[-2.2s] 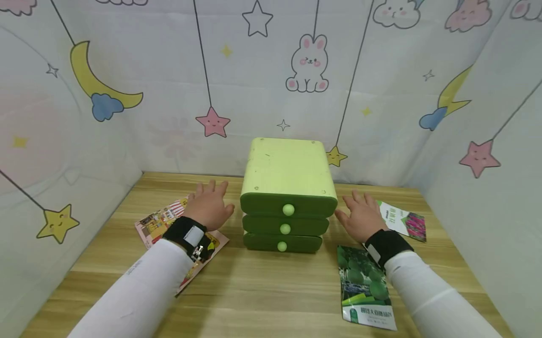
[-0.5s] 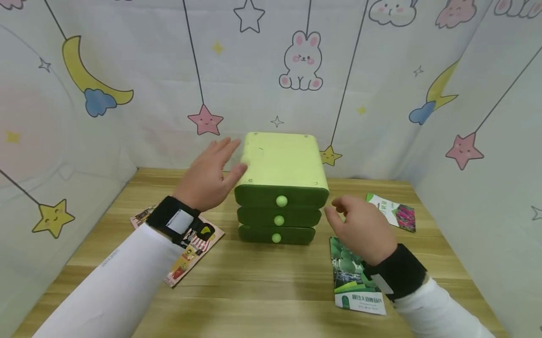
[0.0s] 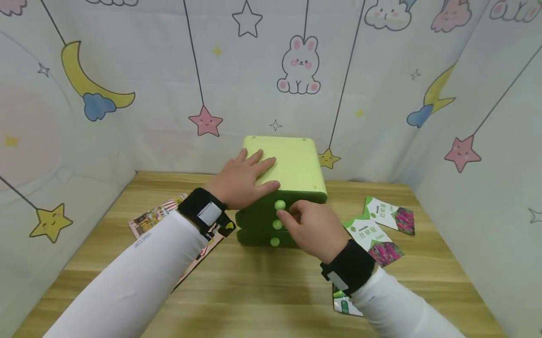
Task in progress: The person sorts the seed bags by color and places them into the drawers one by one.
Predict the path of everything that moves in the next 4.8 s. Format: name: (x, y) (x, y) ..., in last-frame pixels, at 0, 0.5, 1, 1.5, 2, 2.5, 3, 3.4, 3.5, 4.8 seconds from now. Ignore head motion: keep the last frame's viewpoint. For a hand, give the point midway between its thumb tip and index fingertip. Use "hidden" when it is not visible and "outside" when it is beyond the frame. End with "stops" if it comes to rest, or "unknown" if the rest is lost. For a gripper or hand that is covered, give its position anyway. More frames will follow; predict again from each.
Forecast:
dark green top drawer with round knob: (280, 200) (281, 194) (283, 183) (283, 182) (282, 182) (283, 183) (284, 185) (285, 186) (285, 187) (285, 195)
light green mini drawer cabinet: (282, 174) (283, 169) (284, 164) (284, 160) stops
right hand: (278, 217) (275, 210) (280, 197) (280, 195) (280, 196) (280, 198) (282, 202) (282, 204) (282, 205) (283, 215)

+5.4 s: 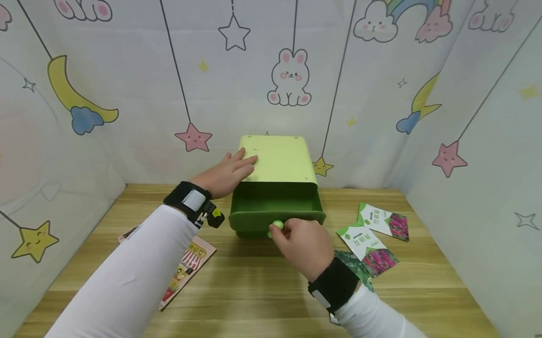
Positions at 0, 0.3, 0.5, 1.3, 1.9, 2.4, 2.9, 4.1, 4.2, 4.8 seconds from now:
dark green top drawer with round knob: (277, 207) (285, 213) (296, 221) stops
green gourd seed packet: (357, 269) (357, 269) (357, 269) (357, 269) (360, 295) (355, 292) (357, 286) (356, 187) (345, 184) (306, 181)
white and green seed packet with magenta vegetables: (368, 249) (368, 249) (368, 249) (368, 249) (368, 249) (374, 247) (367, 238) (389, 260) stops
left hand: (252, 163) (249, 163) (238, 162) (204, 205) (202, 214) (202, 215) (203, 219) (218, 170) (228, 162) (271, 162)
right hand: (273, 235) (280, 242) (301, 242) (353, 261) (349, 276) (349, 269) (356, 252) (359, 165) (348, 162) (311, 159)

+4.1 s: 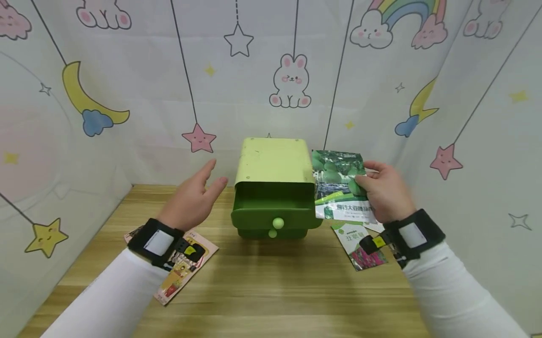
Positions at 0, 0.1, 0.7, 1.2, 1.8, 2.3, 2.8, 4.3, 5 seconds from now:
dark green top drawer with round knob: (276, 207) (276, 207) (276, 207) (276, 207) (276, 207) (276, 207) (276, 207) (276, 207) (313, 209)
green gourd seed packet: (341, 186) (330, 182) (293, 179) (291, 185) (274, 190) (270, 211) (267, 217) (279, 213) (282, 210)
left hand: (218, 167) (227, 160) (268, 161) (265, 165) (251, 170) (250, 186) (253, 198) (260, 198) (267, 215)
right hand: (353, 167) (343, 163) (306, 160) (303, 164) (320, 163) (329, 164) (328, 172) (314, 216) (315, 228)

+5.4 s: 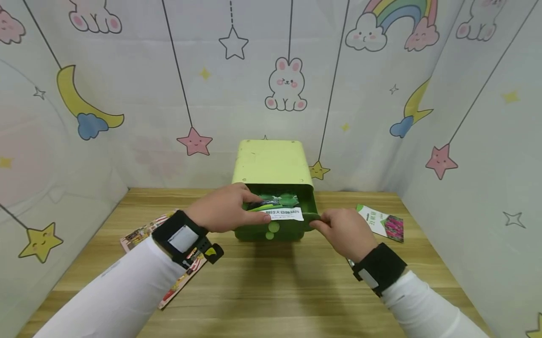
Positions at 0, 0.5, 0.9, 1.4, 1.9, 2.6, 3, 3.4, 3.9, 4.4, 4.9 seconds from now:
dark green top drawer with round knob: (288, 223) (276, 216) (276, 216) (275, 215) (274, 215) (274, 214) (274, 211) (274, 207) (273, 199) (273, 195) (273, 193)
left hand: (262, 211) (262, 205) (262, 203) (254, 191) (228, 177) (218, 181) unknown
right hand: (311, 229) (311, 229) (311, 229) (312, 230) (295, 241) (269, 230) (268, 227) (270, 222) (269, 210) (268, 204) (267, 200)

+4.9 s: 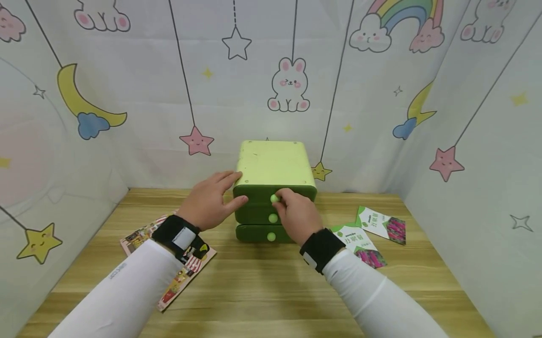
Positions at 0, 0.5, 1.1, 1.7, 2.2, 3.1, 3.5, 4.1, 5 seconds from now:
dark green middle drawer with round knob: (271, 216) (271, 216) (271, 216) (272, 216) (272, 216) (273, 216) (272, 217) (273, 219) (274, 227)
right hand: (270, 201) (273, 204) (276, 221) (269, 223) (266, 224) (266, 225) (267, 226) (267, 231) (267, 244)

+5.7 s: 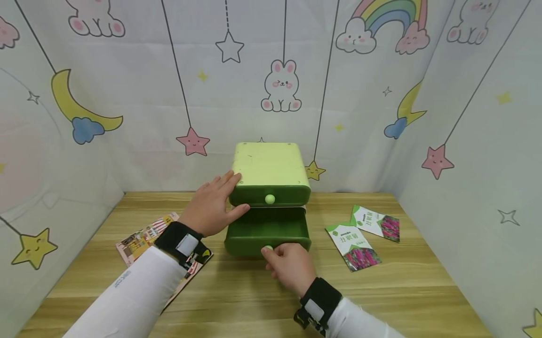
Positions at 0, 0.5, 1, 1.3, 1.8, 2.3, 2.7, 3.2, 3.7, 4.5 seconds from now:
right hand: (260, 256) (261, 262) (263, 267) (263, 268) (268, 276) (305, 280) (337, 248) (355, 233) (354, 235) (352, 243)

